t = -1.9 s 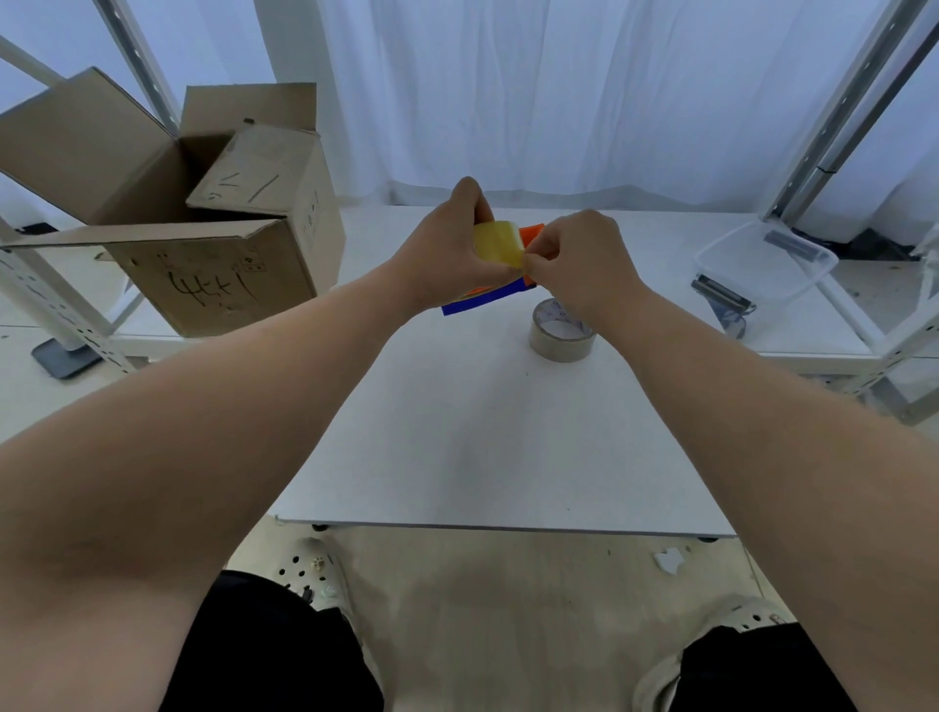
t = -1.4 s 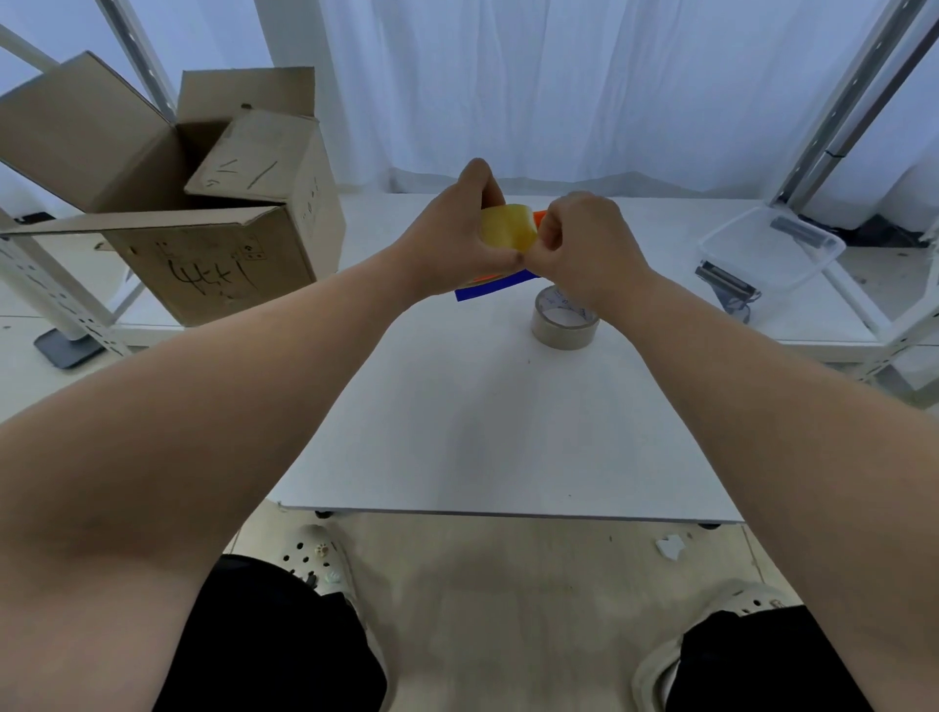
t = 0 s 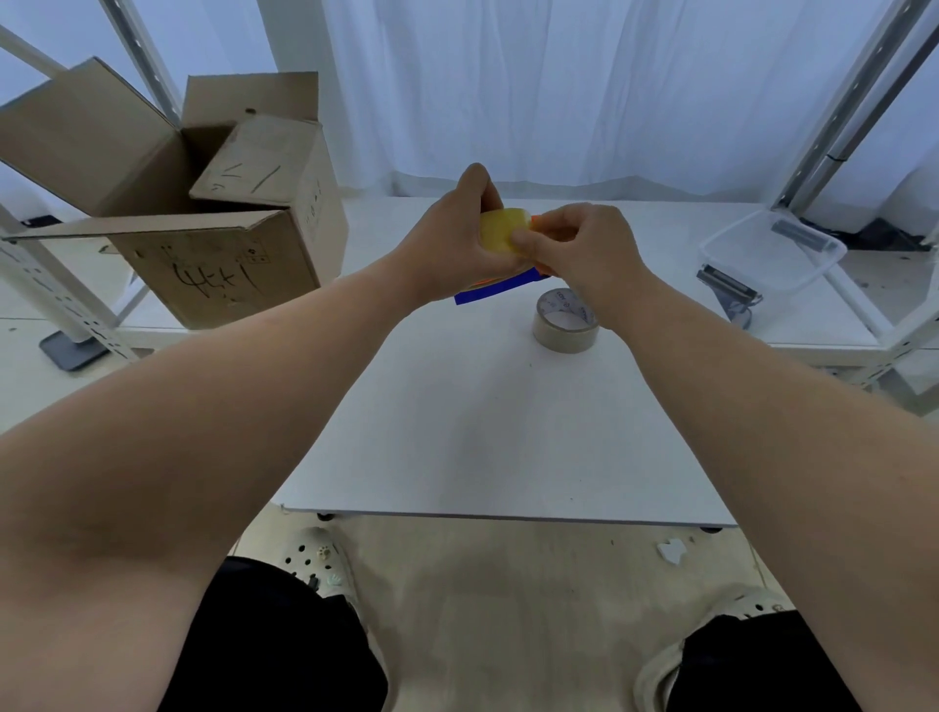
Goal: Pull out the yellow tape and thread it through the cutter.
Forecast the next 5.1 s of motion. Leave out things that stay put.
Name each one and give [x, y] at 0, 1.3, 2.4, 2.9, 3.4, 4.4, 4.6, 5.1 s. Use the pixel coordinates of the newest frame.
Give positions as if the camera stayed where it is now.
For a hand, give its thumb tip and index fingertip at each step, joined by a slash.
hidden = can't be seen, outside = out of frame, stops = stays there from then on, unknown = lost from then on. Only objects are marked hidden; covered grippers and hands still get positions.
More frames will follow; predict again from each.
orange and blue tape dispenser with yellow tape roll: [502, 247] [493, 280] [516, 260] [517, 332] [504, 332] [487, 338] stops
left hand: [540, 257]/[500, 206] [512, 271]/[521, 230] [521, 280]/[511, 216] [520, 357]/[510, 284] [501, 373]/[496, 295] [501, 295]/[497, 263] [498, 305]/[502, 289] [487, 313]/[485, 313]
right hand: [512, 227]/[526, 226] [538, 236]/[532, 246] [565, 226]/[561, 234] [545, 278]/[548, 287] [527, 290]/[536, 291] [506, 293]/[510, 294] [500, 298]/[504, 297] [497, 294]/[524, 251]

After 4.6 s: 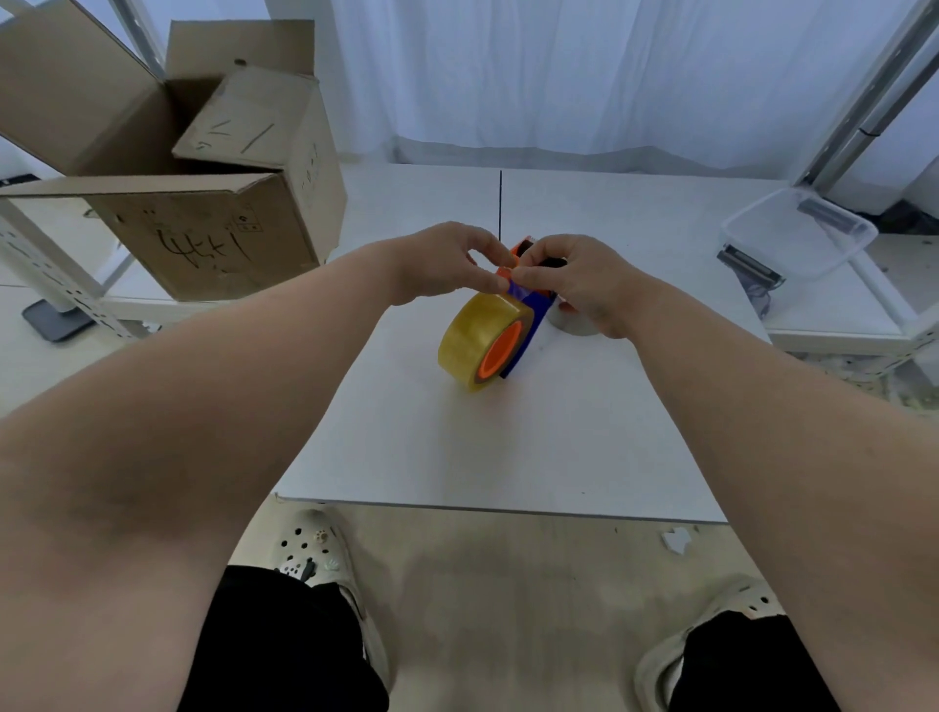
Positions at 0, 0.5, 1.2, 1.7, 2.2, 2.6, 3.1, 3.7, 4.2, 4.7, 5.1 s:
orange and blue tape dispenser with yellow tape roll: [496, 323] [493, 326] [508, 277] [556, 256] [614, 263] [593, 275] [578, 260] [559, 292] [541, 307] [535, 339] [527, 361]
left hand: [511, 284]/[516, 266] [500, 292]/[497, 292] [524, 203]/[518, 205] [557, 167]/[544, 176] [593, 171]/[581, 183] [580, 152]/[572, 161] [579, 157]/[571, 163] [562, 186]/[555, 188] [540, 213]/[531, 214] [544, 247]/[536, 253] [546, 262]/[536, 259]
right hand: [515, 276]/[519, 276] [512, 272]/[541, 225] [514, 291]/[506, 246] [564, 177]/[556, 185] [649, 175]/[610, 168] [613, 226]/[569, 212] [583, 265]/[606, 191] [599, 202]/[593, 190] [573, 233]/[572, 209] [552, 259]/[548, 235] [543, 284]/[535, 265]

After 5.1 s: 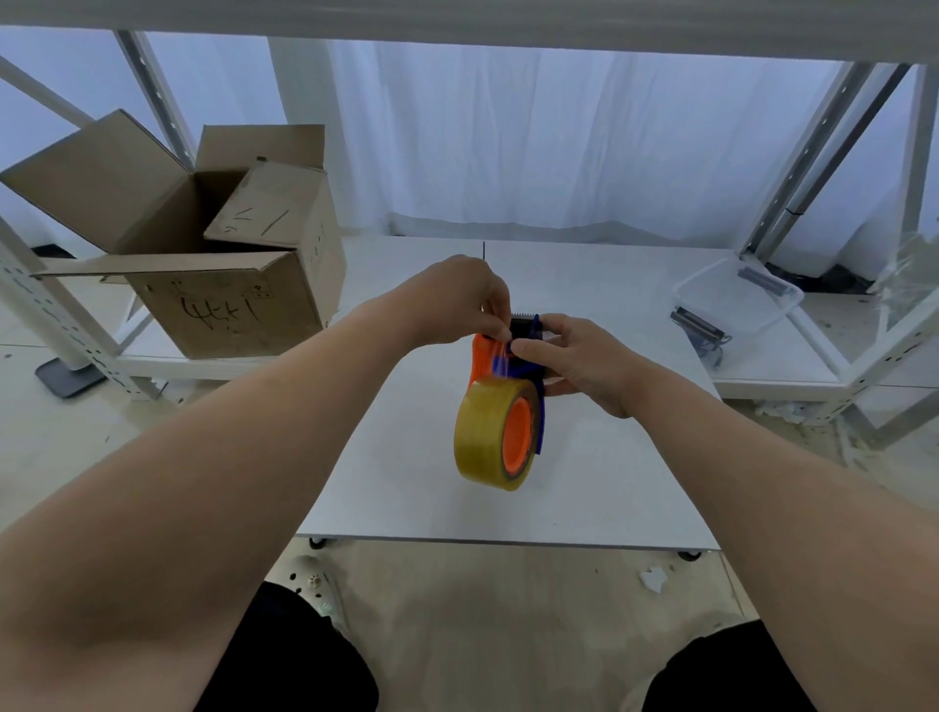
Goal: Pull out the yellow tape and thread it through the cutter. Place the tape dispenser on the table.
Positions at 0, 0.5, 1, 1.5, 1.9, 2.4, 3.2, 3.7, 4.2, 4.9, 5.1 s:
orange and blue tape dispenser with yellow tape roll: [500, 407] [497, 394] [500, 401] [499, 405] [495, 400] [500, 404] [508, 404] [513, 402] [516, 400] [513, 395] [512, 387]
left hand: [512, 327]/[505, 325] [501, 306]/[495, 306] [497, 304]/[491, 303] [486, 294]/[480, 293] [504, 315]/[496, 315] [505, 315]/[497, 314] [517, 291]/[490, 293] [564, 389]/[520, 336] [564, 373]/[525, 339] [561, 381]/[521, 340] [561, 366]/[519, 335]
right hand: [511, 344]/[506, 328] [505, 336]/[502, 317] [507, 346]/[502, 327] [497, 358]/[493, 338] [499, 362]/[496, 317] [505, 345]/[507, 343] [524, 337]/[528, 343] [539, 333]/[544, 336] [543, 327]/[556, 338] [549, 323]/[559, 337] [555, 322]/[563, 334]

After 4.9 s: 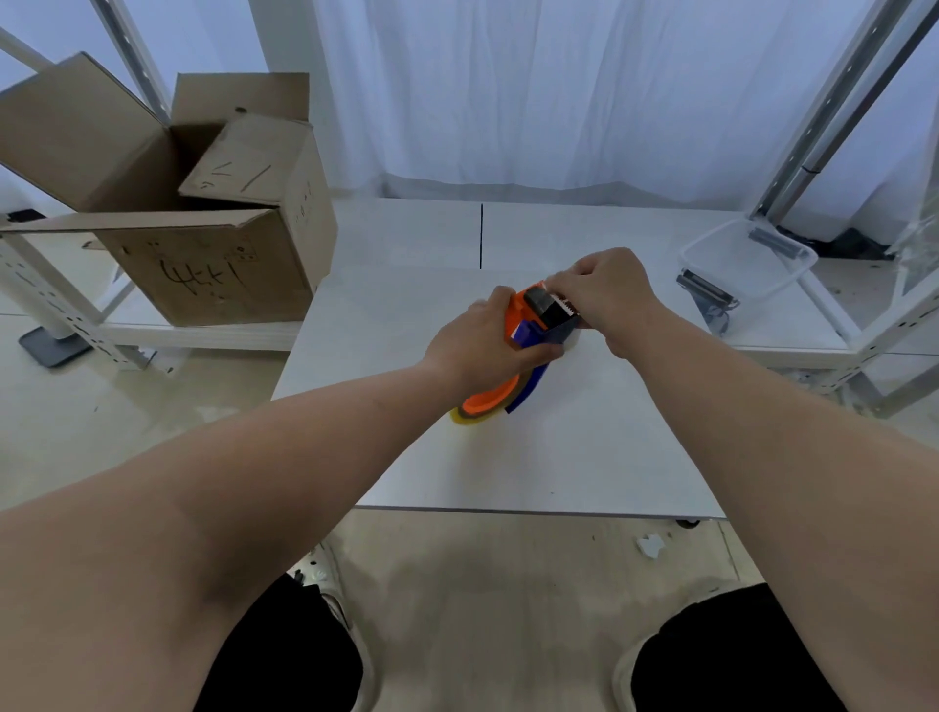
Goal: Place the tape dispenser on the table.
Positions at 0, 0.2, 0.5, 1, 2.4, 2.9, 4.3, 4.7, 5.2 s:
orange and blue tape dispenser with yellow tape roll: [509, 360] [508, 351] [506, 357] [505, 358] [500, 360] [494, 369] [528, 353] [535, 353] [524, 353]
left hand: [560, 344]/[518, 301] [560, 328]/[516, 296] [554, 335]/[507, 310] [552, 341]/[506, 319] [546, 327]/[506, 297] [538, 335]/[497, 307] [532, 366]/[511, 325] [524, 368]/[531, 327] [542, 343]/[508, 299]
right hand: [548, 281]/[559, 296] [555, 281]/[563, 293] [543, 278]/[551, 292] [563, 272]/[562, 280] [546, 232]/[547, 247] [567, 206]/[571, 220] [594, 204]/[581, 206] [632, 209]/[626, 207] [589, 197]/[586, 199]

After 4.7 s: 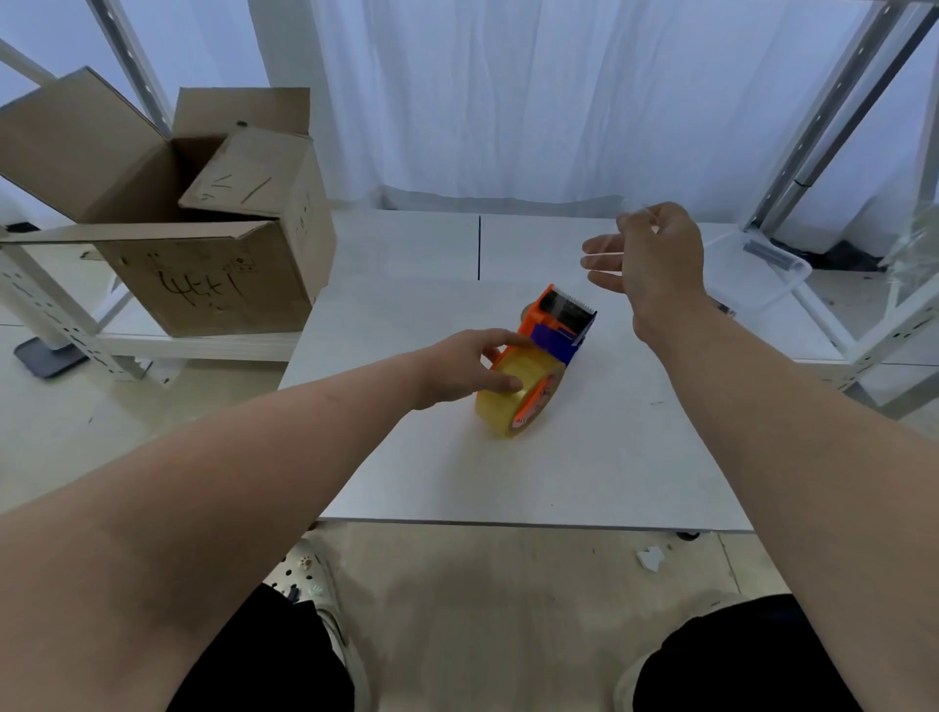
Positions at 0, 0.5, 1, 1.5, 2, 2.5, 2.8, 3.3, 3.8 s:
orange and blue tape dispenser with yellow tape roll: [534, 364] [523, 365] [516, 373] [491, 377] [456, 381] [452, 382] [451, 378] [454, 371] [461, 326]
left hand: [524, 380]/[530, 339] [541, 354]/[507, 310] [562, 334]/[526, 294] [508, 348]/[514, 281] [425, 357]/[444, 318] [419, 357]/[441, 325] [415, 354]/[436, 327] [428, 336]/[443, 313] [450, 275]/[418, 243]
right hand: [630, 222]/[624, 221] [587, 211]/[584, 213] [575, 209]/[572, 213] [565, 301]/[567, 304] [478, 339]/[477, 345] [468, 337]/[471, 347] [503, 338]/[511, 338] [461, 374]/[465, 326] [476, 322]/[482, 301]

